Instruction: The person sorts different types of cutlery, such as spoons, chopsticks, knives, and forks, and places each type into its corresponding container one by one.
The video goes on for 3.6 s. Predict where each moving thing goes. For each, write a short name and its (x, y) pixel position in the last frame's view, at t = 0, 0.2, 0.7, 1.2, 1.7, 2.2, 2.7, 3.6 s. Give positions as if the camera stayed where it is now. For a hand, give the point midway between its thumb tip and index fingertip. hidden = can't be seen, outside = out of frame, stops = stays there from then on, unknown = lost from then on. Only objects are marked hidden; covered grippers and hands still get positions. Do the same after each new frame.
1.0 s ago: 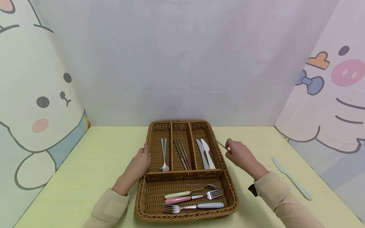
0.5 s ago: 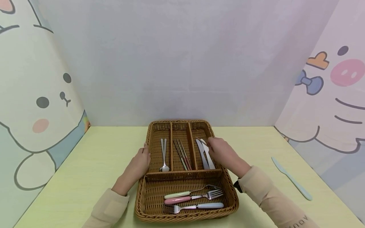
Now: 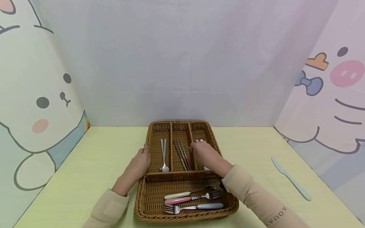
green-handled metal chopstick: (189, 148) (186, 150) (181, 152) (179, 154) stops
right hand: (193, 154) (188, 156) (181, 156) (179, 158) (178, 158) (180, 154) (197, 145) (246, 154)

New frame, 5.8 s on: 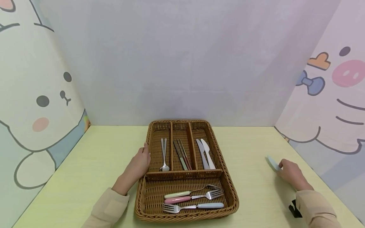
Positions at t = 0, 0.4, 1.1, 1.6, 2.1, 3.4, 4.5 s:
light blue plastic knife: (283, 172) (273, 166) (250, 157) (231, 149) (216, 148) (206, 154) (201, 157)
right hand: (285, 172) (274, 167) (249, 158) (230, 149) (213, 147) (206, 161) (215, 146)

